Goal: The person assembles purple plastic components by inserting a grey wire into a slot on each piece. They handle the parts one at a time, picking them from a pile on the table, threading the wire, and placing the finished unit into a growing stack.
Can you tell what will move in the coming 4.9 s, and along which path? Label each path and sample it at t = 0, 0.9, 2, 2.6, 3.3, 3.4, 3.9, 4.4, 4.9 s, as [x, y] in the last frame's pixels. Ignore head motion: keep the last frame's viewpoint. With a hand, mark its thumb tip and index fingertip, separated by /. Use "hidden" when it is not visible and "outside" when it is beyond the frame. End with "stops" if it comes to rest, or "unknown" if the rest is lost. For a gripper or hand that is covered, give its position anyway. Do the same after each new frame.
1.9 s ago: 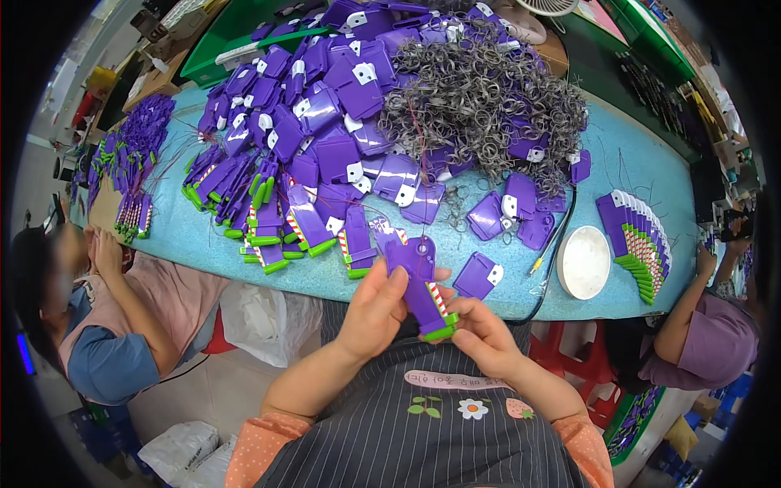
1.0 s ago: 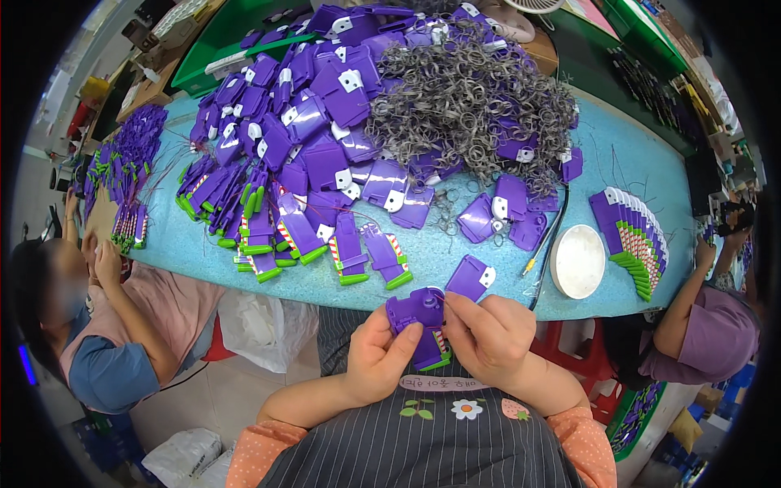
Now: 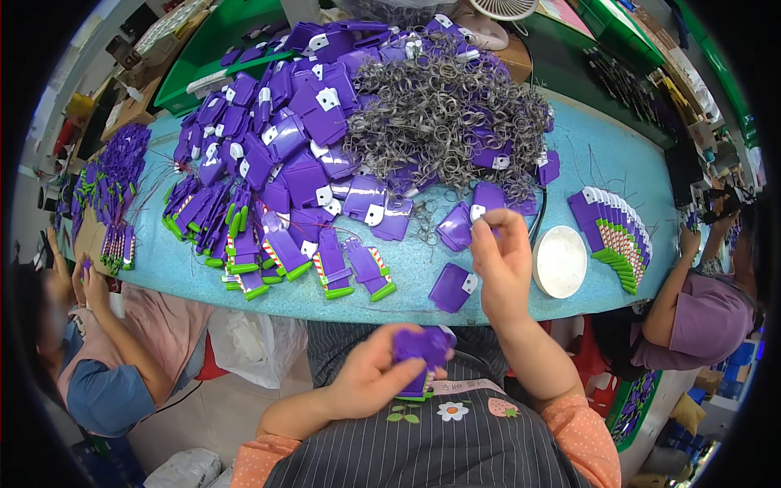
purple housing half with round socket: [421, 345] [389, 302] [431, 246] [440, 247] [435, 249] [433, 261] [449, 326] [460, 334] [415, 341]
purple wing with green tip and wire: [415, 384] [414, 345] [435, 297] [446, 308] [450, 302] [447, 311] [442, 369] [447, 373] [423, 384]
grey wire spring: hidden hidden hidden [503, 248] [556, 262] [574, 257] [566, 286] [474, 333] [425, 334]
left hand: [417, 361]/[427, 330] [392, 321]/[399, 292] [434, 264]/[439, 236] [440, 259]/[452, 239] [441, 262]/[444, 245] [439, 276]/[442, 254] [443, 346]/[458, 316] [448, 355]/[465, 329] [410, 364]/[428, 332]
right hand: [477, 227]/[480, 231] [475, 278]/[480, 264] [480, 248]/[481, 247] [518, 238]/[512, 244] [561, 275]/[570, 275] [584, 266]/[590, 268] [577, 292]/[575, 293] [491, 331]/[494, 329] [454, 302]/[469, 279]

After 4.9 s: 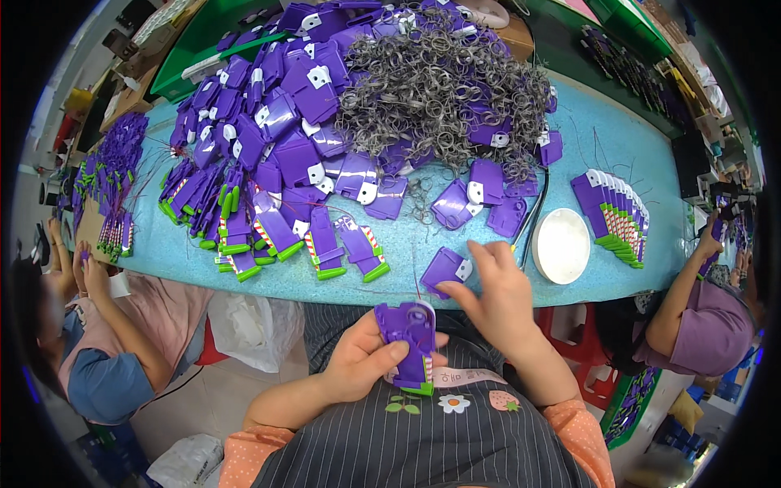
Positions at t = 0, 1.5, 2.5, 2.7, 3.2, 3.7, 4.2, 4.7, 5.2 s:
purple housing half with round socket: [406, 325] [420, 336] [439, 326] [614, 193] [597, 189] stops
purple wing with green tip and wire: [415, 370] [426, 358] [441, 336] [612, 225] [606, 221] stops
purple cover with white corner: [445, 271] [426, 328] [443, 318] [615, 188] [596, 187] stops
purple housing half with round socket: hidden hidden hidden hidden [399, 250] [414, 298] [378, 285] [351, 265] [390, 294]
purple cover with white corner: [358, 178] [358, 178] [358, 178] [358, 178] [399, 250] [421, 297] [448, 282] [449, 274] [449, 274]
purple wing with green tip and wire: [362, 249] [362, 249] [362, 249] [362, 249] [362, 249] [362, 249] [362, 249] [390, 273] [385, 336]
left hand: [401, 348]/[421, 315] [425, 346]/[428, 327] [439, 341]/[429, 306] [371, 210]/[344, 169] [393, 281]/[379, 236] [410, 338]/[412, 288] [359, 291]/[363, 279] [333, 276]/[355, 268] [384, 297]/[402, 282]
right hand: [449, 284]/[465, 261] [435, 342]/[449, 327] [463, 328]/[470, 314] [608, 211]/[617, 206] [577, 243]/[585, 225] [413, 334]/[421, 263] [438, 312]/[452, 245] [399, 317]/[402, 294] [432, 288]/[421, 268]

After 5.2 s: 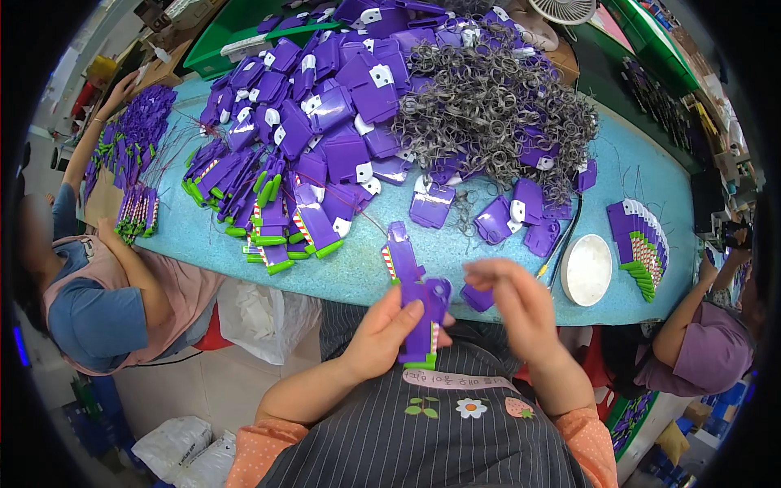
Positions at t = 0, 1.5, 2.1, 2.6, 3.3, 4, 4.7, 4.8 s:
purple housing half with round socket: [425, 301] [432, 321] [440, 331] [437, 331] [457, 376] [463, 397] [438, 394] [449, 397]
purple wing with green tip and wire: [421, 344] [437, 355] [444, 364] [440, 369] [450, 398] [451, 419] [459, 428] [464, 431]
left hand: [420, 304]/[436, 291] [432, 339]/[439, 311] [440, 349]/[446, 322] [437, 351]/[445, 325] [449, 390]/[463, 362] [455, 403]/[459, 383] [444, 412]/[450, 382] [451, 413]/[456, 382]
right hand: [473, 300]/[462, 280] [463, 313]/[476, 312] [471, 322]/[484, 325] [468, 322]/[480, 325] [476, 370]/[494, 358] [478, 403]/[478, 384] [501, 291]/[515, 273] [497, 238]/[517, 228]

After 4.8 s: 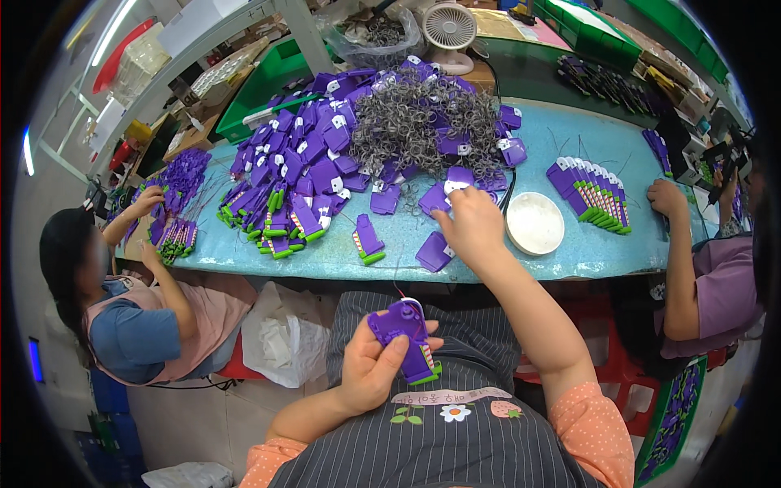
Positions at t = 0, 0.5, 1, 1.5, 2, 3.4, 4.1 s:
purple housing half with round socket: [398, 323] [391, 307] [438, 274] [472, 252] [413, 291] [413, 270] [407, 260]
purple cover with white corner: [434, 251] [434, 251] [434, 251] [434, 251] [434, 251] [425, 279] [415, 265]
purple wing with green tip and wire: [419, 362] [406, 354] [437, 325] [468, 299] [411, 328] [416, 318] [429, 297]
grey wire spring: hidden [553, 225] [553, 244] [487, 265] hidden hidden hidden
left hand: [401, 339]/[404, 311] [392, 327]/[400, 305] [436, 303]/[447, 283] [465, 287]/[478, 269] [408, 320]/[426, 304] [421, 306]/[429, 293] [417, 282]/[421, 271]
right hand: [439, 214]/[455, 203] [558, 233]/[563, 234] [554, 249]/[555, 250] [498, 267]/[498, 264] [455, 279]/[459, 276] [437, 282]/[446, 278] [436, 293]/[443, 283]

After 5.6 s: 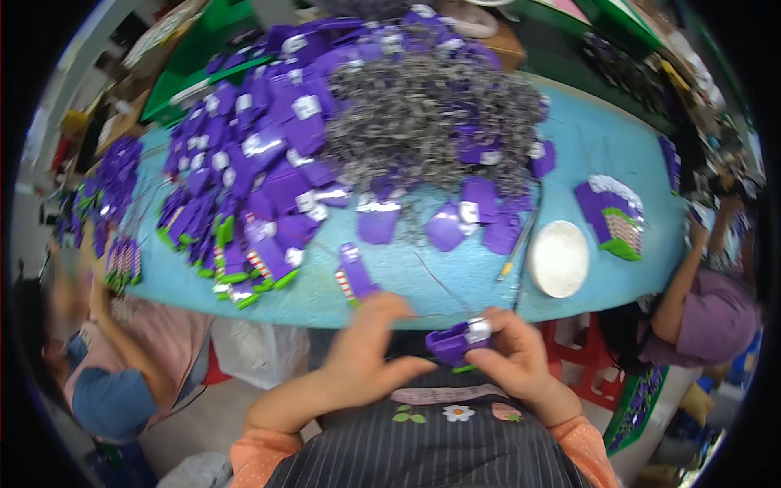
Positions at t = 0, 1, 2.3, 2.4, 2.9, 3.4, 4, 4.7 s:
purple housing half with round socket: [456, 344] [592, 197] stops
purple cover with white corner: [460, 337] [592, 195] stops
purple wing with green tip and wire: [459, 361] [605, 228] stops
purple housing half with round socket: hidden [373, 259] [328, 268] [292, 286] [357, 287] [376, 307] [400, 331] [379, 317]
purple cover with white corner: hidden [373, 257] [452, 284] stops
purple wing with green tip and wire: [355, 273] [355, 273] [373, 287] [406, 287] [380, 331] [376, 347] [393, 354] [386, 361]
left hand: [414, 349]/[401, 311] [350, 281]/[354, 261] [309, 269]/[317, 269] [288, 293]/[291, 275] [354, 301]/[369, 276] [376, 319]/[389, 301] [405, 346]/[405, 320] [382, 333]/[390, 303]
right hand: [480, 353]/[486, 328] [451, 323]/[453, 301] [397, 331]/[391, 301] [434, 326]/[431, 296] [449, 313]/[429, 296] [432, 303]/[431, 285] [422, 317]/[430, 311] [405, 331]/[400, 311]

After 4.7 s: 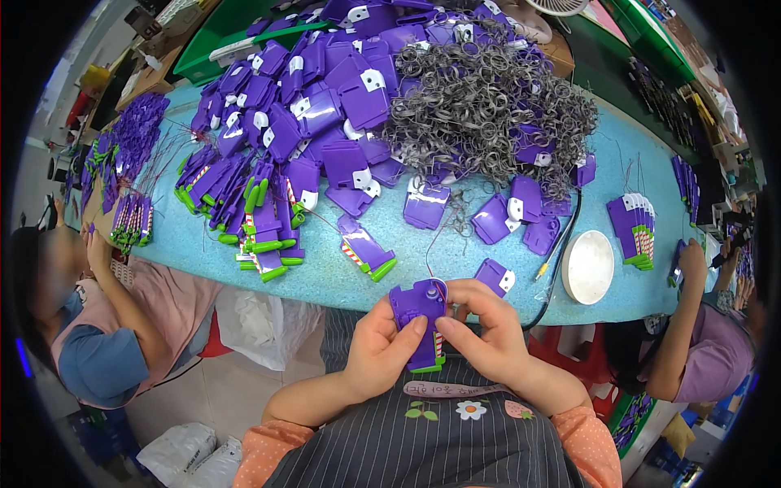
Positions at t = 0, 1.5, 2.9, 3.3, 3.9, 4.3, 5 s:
purple housing half with round socket: [417, 304] [402, 292] [483, 260] [463, 271] [472, 285] [484, 287] [494, 279]
purple wing with green tip and wire: [428, 350] [336, 288] hidden [444, 308] hidden hidden hidden
grey wire spring: hidden hidden hidden hidden [478, 300] [486, 302] [492, 291]
left hand: [420, 321]/[429, 291] [378, 297]/[384, 272] [470, 275]/[469, 267] [455, 289]/[456, 280] [460, 303]/[474, 277] [473, 304]/[489, 282] [481, 294]/[494, 268]
right hand: [444, 321]/[441, 300] [519, 272]/[522, 273] [497, 306]/[497, 295] [480, 314]/[480, 308] [491, 308]/[493, 306] [502, 306]/[506, 305] [504, 294]/[509, 294]

